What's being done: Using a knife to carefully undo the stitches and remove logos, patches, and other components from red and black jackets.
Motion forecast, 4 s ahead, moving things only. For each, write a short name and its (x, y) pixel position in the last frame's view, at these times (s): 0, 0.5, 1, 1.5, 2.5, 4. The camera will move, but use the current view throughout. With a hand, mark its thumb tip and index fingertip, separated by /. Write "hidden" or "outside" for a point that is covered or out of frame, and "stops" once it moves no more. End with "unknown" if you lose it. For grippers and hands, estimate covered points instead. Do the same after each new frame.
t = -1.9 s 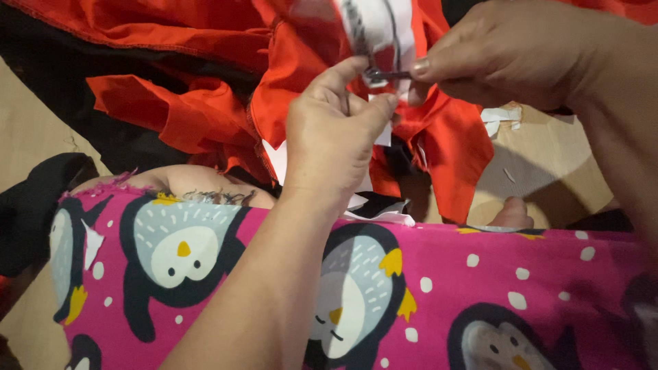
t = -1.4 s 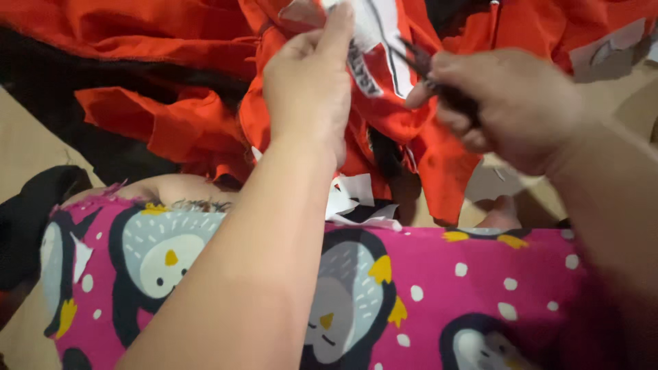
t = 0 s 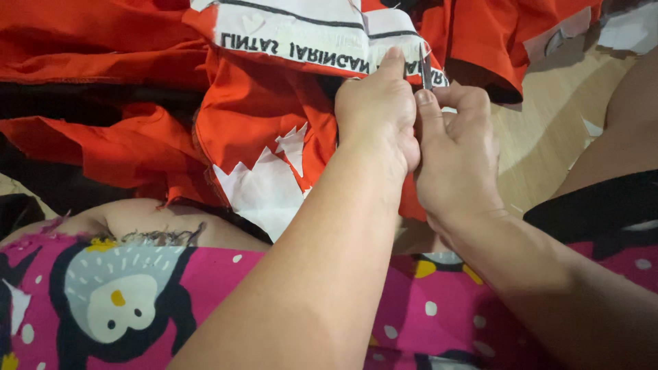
red and black jacket with embroidered lettering: (298, 87) (299, 94) (303, 100) (299, 100) (318, 98) (303, 97)
black thread snips: (426, 74) (431, 76) (442, 70) (438, 69) (403, 90) (443, 89)
left hand: (394, 47)/(397, 73) (401, 44)/(405, 64) (427, 51)/(431, 75) (423, 53)/(427, 72) (296, 24)/(312, 45) (400, 45)/(401, 74)
right hand: (429, 94)/(432, 100) (434, 94)/(433, 106) (440, 90)/(447, 97) (442, 84)/(443, 95) (372, 115)/(381, 119) (451, 98)/(431, 127)

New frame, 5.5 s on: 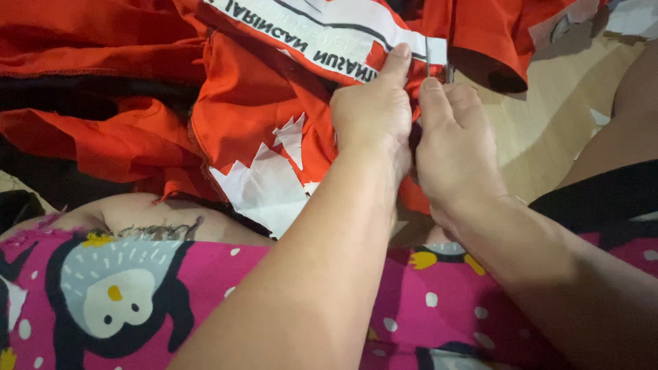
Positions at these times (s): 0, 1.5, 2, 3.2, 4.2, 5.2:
red and black jacket with embroidered lettering: (298, 87) (297, 82) (300, 89) (298, 88) (292, 88) (269, 70)
black thread snips: (436, 72) (428, 77) (439, 67) (442, 69) (439, 69) (406, 78)
left hand: (407, 45)/(408, 72) (409, 38)/(416, 63) (416, 47)/(418, 71) (418, 53)/(418, 61) (422, 48)/(414, 57) (355, 39)/(346, 40)
right hand: (432, 82)/(418, 111) (426, 93)/(418, 118) (440, 78)/(434, 114) (443, 84)/(431, 111) (439, 80)/(428, 106) (420, 96)/(420, 95)

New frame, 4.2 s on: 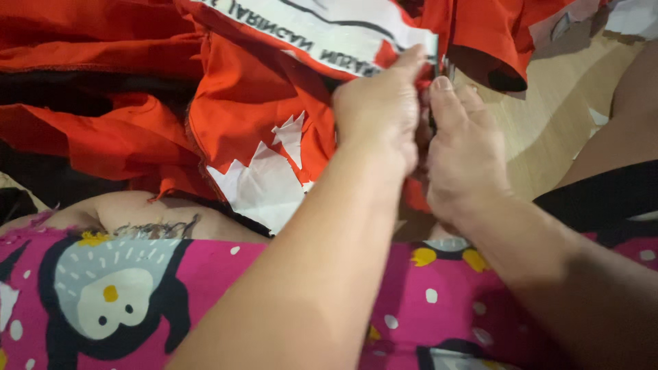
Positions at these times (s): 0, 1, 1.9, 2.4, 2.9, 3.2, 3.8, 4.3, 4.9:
red and black jacket with embroidered lettering: (293, 87) (270, 69) (249, 72) (253, 64) stops
black thread snips: (441, 70) (408, 78) (408, 78) (407, 74) (402, 74) (399, 80) (400, 80) (396, 84) (394, 74)
left hand: (424, 48)/(416, 57) (359, 38)/(348, 40) (333, 33)/(319, 38) (340, 35)/(329, 32) (352, 41)/(347, 34) (340, 40)/(326, 40) (344, 54)/(336, 37) (339, 53)/(327, 29) (342, 53)/(331, 27)
right hand: (441, 81)/(430, 106) (422, 96)/(422, 96) (421, 90)/(425, 98) (418, 87)/(424, 91) (418, 86)/(427, 92) (414, 90)/(423, 95) (414, 90)/(427, 92) (410, 83)/(418, 72) (406, 80)/(417, 66)

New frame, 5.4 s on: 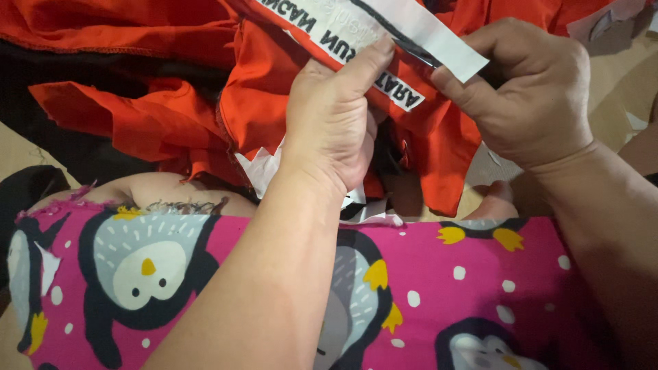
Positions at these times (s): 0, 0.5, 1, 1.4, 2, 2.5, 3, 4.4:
red and black jacket with embroidered lettering: (293, 60) (284, 59) (289, 53) (293, 56) (282, 54) (282, 59) (276, 54) (274, 59)
black thread snips: (422, 57) (417, 63) (422, 60) (415, 57) (418, 56) (422, 48) (415, 52) (415, 36)
left hand: (390, 43)/(382, 18) (374, 27)/(360, 14) (381, 36)/(358, 24) (398, 45)/(390, 32) (367, 30)/(349, 27) (378, 32)/(361, 28) (369, 33)/(354, 24) (369, 15)/(357, 19)
right hand: (436, 66)/(450, 63) (432, 71)/(445, 72) (437, 69)/(454, 77) (429, 70)/(445, 69) (430, 68)/(450, 72) (432, 59)/(463, 73) (431, 62)/(455, 69) (433, 42)/(454, 44)

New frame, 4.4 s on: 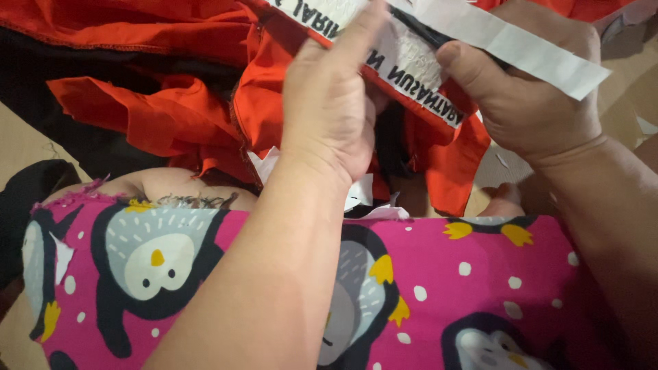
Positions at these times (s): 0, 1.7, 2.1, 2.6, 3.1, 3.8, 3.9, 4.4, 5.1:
red and black jacket with embroidered lettering: (288, 57) (280, 55) (282, 59) (282, 64) (277, 62) (283, 70) (280, 69) (266, 71) (263, 66)
black thread snips: (428, 36) (413, 19) (419, 12) (408, 25) (406, 37) (398, 23) (400, 22) (400, 20) (410, 21)
left hand: (384, 14)/(371, 18) (378, 11)/(346, 36) (394, 13)/(385, 25) (379, 8)/(388, 24) (369, 34)/(352, 26) (392, 35)/(380, 34) (374, 20)/(368, 17) (355, 7)/(337, 2) (354, 4)/outside
right hand: (446, 41)/(467, 44) (430, 33)/(448, 73) (425, 20)/(465, 69) (425, 32)/(478, 75) (405, 36)/(433, 77) (418, 30)/(449, 34) (417, 31)/(444, 17) (410, 24)/(435, 54) (425, 21)/(460, 28)

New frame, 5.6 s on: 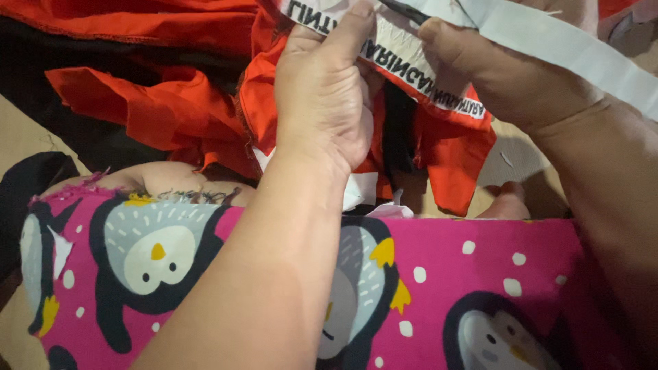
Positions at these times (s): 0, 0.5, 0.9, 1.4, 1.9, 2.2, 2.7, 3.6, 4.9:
red and black jacket with embroidered lettering: (272, 64) (279, 66) (371, 90) (373, 89) (376, 89) (365, 87) (372, 85) (366, 89) (385, 90)
black thread snips: (411, 14) (414, 9) (405, 16) (405, 9) (401, 5) (399, 10) (380, 1) hidden outside
left hand: (372, 3)/(354, 3) (386, 6)/(370, 12) outside outside/(339, 6) (380, 3)/(361, 14) outside (372, 23)/(343, 15) outside/(318, 17) outside/(350, 15)
right hand: (424, 19)/(454, 36) (419, 12)/(448, 74) (413, 21)/(449, 58) (411, 11)/(436, 63) (416, 8)/(446, 70) (414, 7)/(438, 80) (389, 1)/(431, 70) (367, 8)/(318, 8) outside/(413, 50)

